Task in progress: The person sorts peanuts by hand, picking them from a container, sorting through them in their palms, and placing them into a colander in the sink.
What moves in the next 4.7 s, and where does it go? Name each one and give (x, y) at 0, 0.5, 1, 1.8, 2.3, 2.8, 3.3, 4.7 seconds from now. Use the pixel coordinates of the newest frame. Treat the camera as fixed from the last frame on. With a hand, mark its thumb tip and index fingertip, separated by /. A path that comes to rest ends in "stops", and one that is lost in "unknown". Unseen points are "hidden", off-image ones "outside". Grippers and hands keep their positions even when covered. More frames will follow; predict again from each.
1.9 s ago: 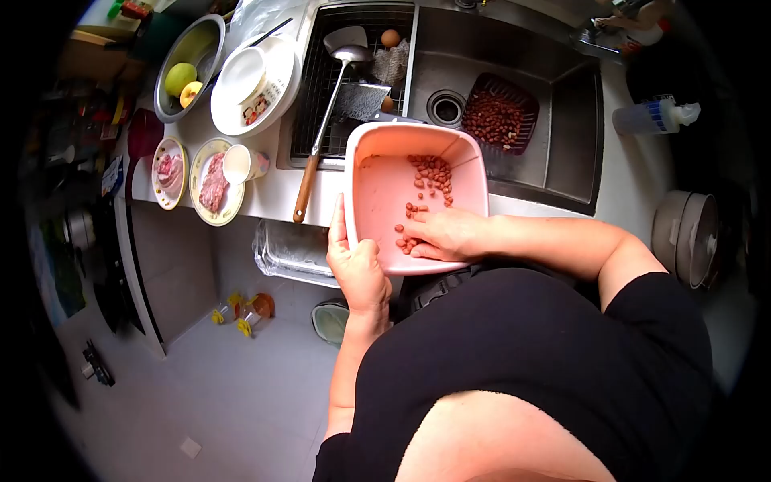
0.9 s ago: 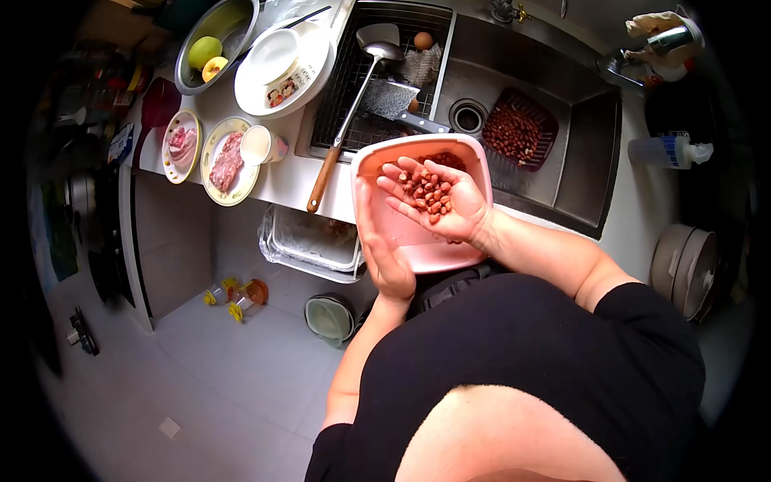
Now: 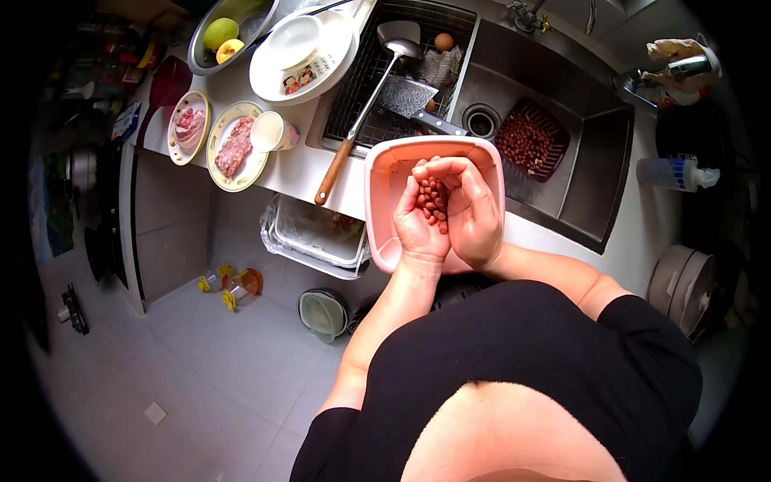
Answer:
handful of red-skinned peanuts: (432, 200) (437, 200) (421, 207) (420, 205) (432, 206) (544, 157) (550, 147) hidden
left hand: (411, 180)/(428, 167) (412, 180)/(419, 174) (401, 193)/(408, 179) (381, 204)/(400, 172) (395, 214)/(425, 173) (578, 205)/(589, 162) (458, 177)/(464, 144) (390, 216)/(365, 186)
right hand: (472, 173)/(433, 169) (497, 162)/(461, 148) (446, 176)/(424, 165) (444, 172)/(420, 169) (436, 167)/(410, 170) (547, 144)/(529, 135) (570, 138)/(551, 130) (418, 262)/(423, 247)

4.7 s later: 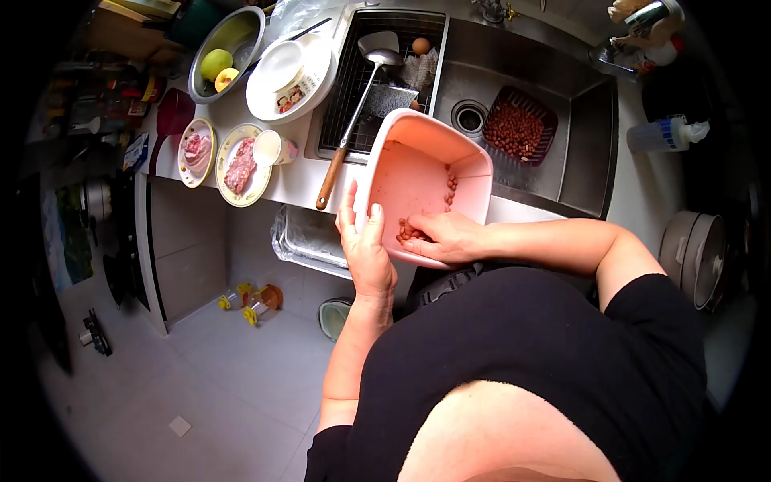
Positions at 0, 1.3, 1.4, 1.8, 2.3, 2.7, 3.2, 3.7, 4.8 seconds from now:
handful of red-skinned peanuts: (411, 233) (433, 180) (432, 182) (428, 194) (411, 195) (408, 194) (412, 194) stops
left hand: (375, 207)/(353, 184) (392, 164)/(408, 140) (397, 160)/(414, 136) (403, 175)/(417, 154) (386, 180)/(399, 154) (386, 180)/(398, 157) (392, 180)/(402, 156) (390, 181)/(403, 157) (395, 177)/(412, 150)
right hand: (410, 249)/(416, 236) (443, 153)/(412, 153) (450, 152)/(413, 150) (462, 151)/(426, 148) (420, 230)/(418, 203) (425, 218)/(425, 207) (443, 162)/(449, 185) (433, 165)/(435, 181) (531, 114)/(523, 115)

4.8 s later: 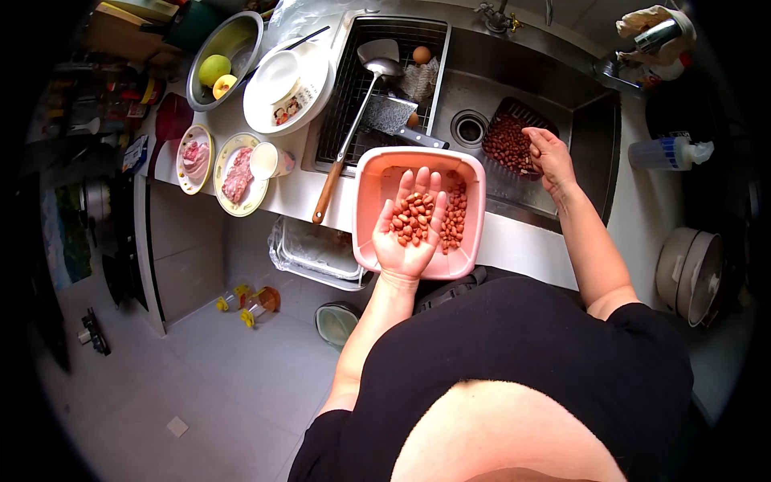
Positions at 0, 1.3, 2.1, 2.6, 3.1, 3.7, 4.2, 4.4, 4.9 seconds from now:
handful of red-skinned peanuts: (412, 218) (415, 221) (360, 267) (324, 301) (310, 316) (297, 303) stops
left hand: (390, 199)/(408, 171) (392, 206)/(408, 177) (339, 257)/(345, 231) (307, 293)/(305, 270) (295, 308)/(294, 300) (283, 287)/(289, 282) (282, 289)/(291, 290) (286, 286)/(296, 287) (291, 281)/(299, 284)
right hand: (531, 131)/(523, 131) (435, 203)/(433, 197) (390, 229)/(376, 228) (314, 263)/(312, 270) (292, 272)/(292, 270) (286, 258)/(288, 265) (292, 270)/(292, 271) (288, 273)/(289, 270) (296, 287)/(294, 276)

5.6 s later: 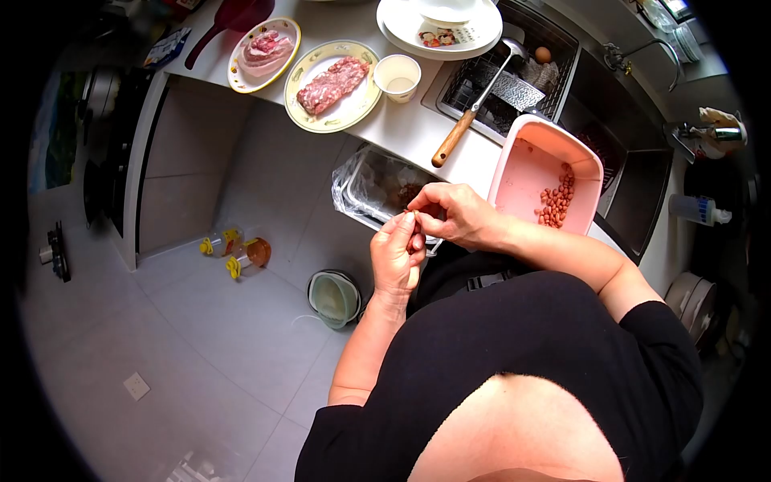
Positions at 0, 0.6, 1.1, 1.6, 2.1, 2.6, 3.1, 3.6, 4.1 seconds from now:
handful of red-skinned peanuts: (409, 249) (410, 244) (406, 241) (394, 246) (432, 232) (525, 212) (552, 204) (532, 205) (541, 205)
left hand: (406, 216)/(414, 218) (397, 214)/(412, 216) (387, 214)/(411, 205) (371, 227)/(386, 203) (407, 212)/(427, 181) (517, 186)/(533, 163) (543, 182)/(558, 161) (519, 184)/(528, 157) (528, 185)/(538, 156)
right hand: (422, 210)/(413, 206) (420, 199)/(403, 208) (428, 210)/(417, 192) (434, 205)/(421, 195) (452, 226)/(449, 205) (545, 195)/(548, 189) (584, 175)/(576, 183) (586, 175)/(566, 175) (569, 169)/(562, 180)

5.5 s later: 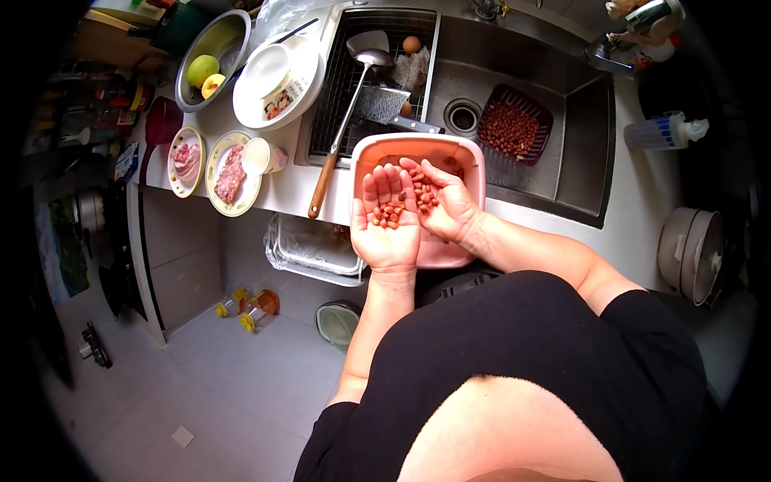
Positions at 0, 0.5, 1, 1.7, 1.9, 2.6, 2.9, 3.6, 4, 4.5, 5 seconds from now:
handful of red-skinned peanuts: (420, 193) (423, 195) (426, 199) (438, 203) (442, 200) (468, 179) (470, 176) (484, 180) (491, 177) (485, 171) (482, 172)
small handful of red-skinned peanuts: (387, 213) (369, 230) hidden hidden hidden hidden hidden hidden hidden hidden hidden
left hand: (360, 199)/(367, 176) (345, 206)/(360, 194) (410, 205)/(403, 190) (396, 209)/(399, 204) (383, 207)/(392, 206) (301, 249)/(311, 246) (312, 247)/(317, 244) (356, 217)/(336, 192) (355, 204)/(340, 199) (343, 204)/(332, 195) (324, 209)/(325, 209)
right hand: (425, 160)/(405, 163) (429, 161)/(405, 163) (428, 167)/(404, 169) (436, 170)/(414, 174) (443, 167)/(420, 171) (472, 146)/(449, 143) (474, 141)/(450, 139) (489, 146)/(469, 142) (494, 143)/(470, 139) (487, 138)/(467, 133) (485, 138)/(459, 133)

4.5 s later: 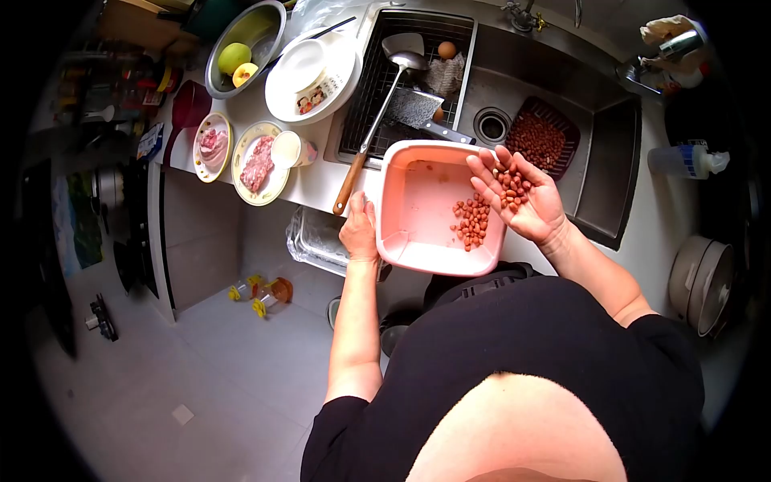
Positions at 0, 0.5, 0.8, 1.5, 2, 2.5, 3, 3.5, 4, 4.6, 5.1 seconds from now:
handful of red-skinned peanuts: (513, 187) (510, 187) (500, 193) (569, 175) (565, 156) hidden hidden hidden hidden hidden hidden
small handful of red-skinned peanuts: hidden hidden hidden hidden hidden (478, 204) (447, 216) (425, 232) hidden hidden (330, 304)
left hand: (370, 204)/(359, 193) (351, 207)/(352, 208) (485, 200)/(486, 190) (539, 203)/(566, 178) (506, 176)/(514, 170) (452, 179)/(476, 155) (416, 195)/(444, 164) (397, 213)/(421, 181) unknown
right hand: (518, 155)/(499, 148) (516, 154)/(492, 147) (505, 162)/(479, 157) (581, 152)/(565, 130) (578, 141)/(562, 128) (572, 143)/(556, 137) (496, 207)/(498, 196) (450, 228)/(453, 216) (450, 188)/(453, 206) (443, 185)/(427, 209) (325, 257)/(323, 247)

